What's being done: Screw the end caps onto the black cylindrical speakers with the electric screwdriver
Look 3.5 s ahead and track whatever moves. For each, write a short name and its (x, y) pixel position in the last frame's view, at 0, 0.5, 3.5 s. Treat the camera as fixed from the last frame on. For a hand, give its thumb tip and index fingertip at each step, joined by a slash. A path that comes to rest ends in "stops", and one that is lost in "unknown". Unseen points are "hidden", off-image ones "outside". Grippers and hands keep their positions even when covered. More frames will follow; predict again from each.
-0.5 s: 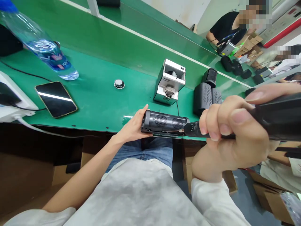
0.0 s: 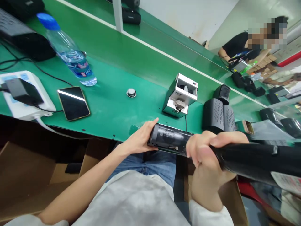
black electric screwdriver: (252, 162) (251, 159) outside
right hand: (197, 143)/(216, 144) (192, 143)/(207, 143) (300, 109)/outside

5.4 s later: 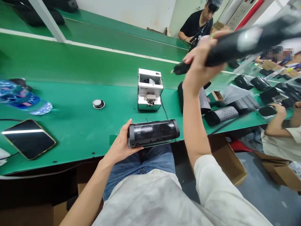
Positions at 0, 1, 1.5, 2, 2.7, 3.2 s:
black electric screwdriver: (226, 49) (175, 47) (213, 86) (278, 150) (255, 119) (244, 121)
right hand: (200, 40)/(213, 28) (152, 42)/(164, 52) unknown

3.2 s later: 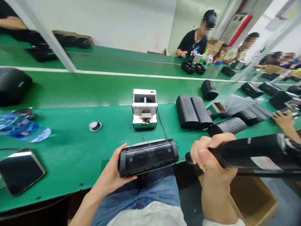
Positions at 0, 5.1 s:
black electric screwdriver: (245, 153) (186, 151)
black cylindrical speaker: (149, 158) (127, 90)
right hand: (199, 148)/(212, 148) (184, 139)/(178, 140)

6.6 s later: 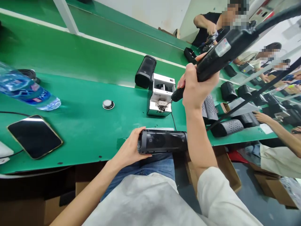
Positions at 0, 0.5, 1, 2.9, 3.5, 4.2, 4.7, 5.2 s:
black electric screwdriver: (212, 62) (203, 82) (197, 76) (210, 62) (221, 87) (223, 91) (225, 94) (210, 59)
right hand: (191, 55)/(196, 61) (189, 73)/(198, 66) (159, 77)/(170, 68) (186, 61)/(190, 63) (195, 82)/(209, 78) unknown

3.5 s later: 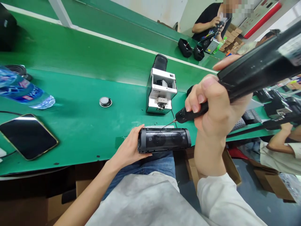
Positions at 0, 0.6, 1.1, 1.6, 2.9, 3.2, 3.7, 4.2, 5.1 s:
black electric screwdriver: (238, 78) (238, 84) (239, 88) (221, 48) (210, 91) (205, 94) (267, 92) (215, 45) outside

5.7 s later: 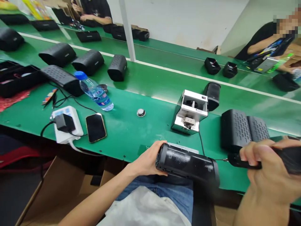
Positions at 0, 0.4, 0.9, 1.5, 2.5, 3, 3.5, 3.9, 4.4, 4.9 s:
black electric screwdriver: (275, 160) outside (297, 90) (288, 84) hidden (181, 216) (240, 127) (265, 90) (258, 86) (262, 89)
black cylindrical speaker: (187, 165) (185, 163) (184, 163) (185, 162) (181, 166) (178, 164) (184, 163) stops
left hand: (167, 177)/(168, 142) (166, 171)/(168, 141) (166, 171)/(168, 141) (166, 171)/(169, 141) (168, 176)/(166, 139) (169, 174)/(169, 140) (166, 171)/(168, 140) stops
right hand: (260, 143)/(278, 146) (260, 142)/(279, 141) (244, 88)/(257, 88) (240, 76)/(249, 83) unknown

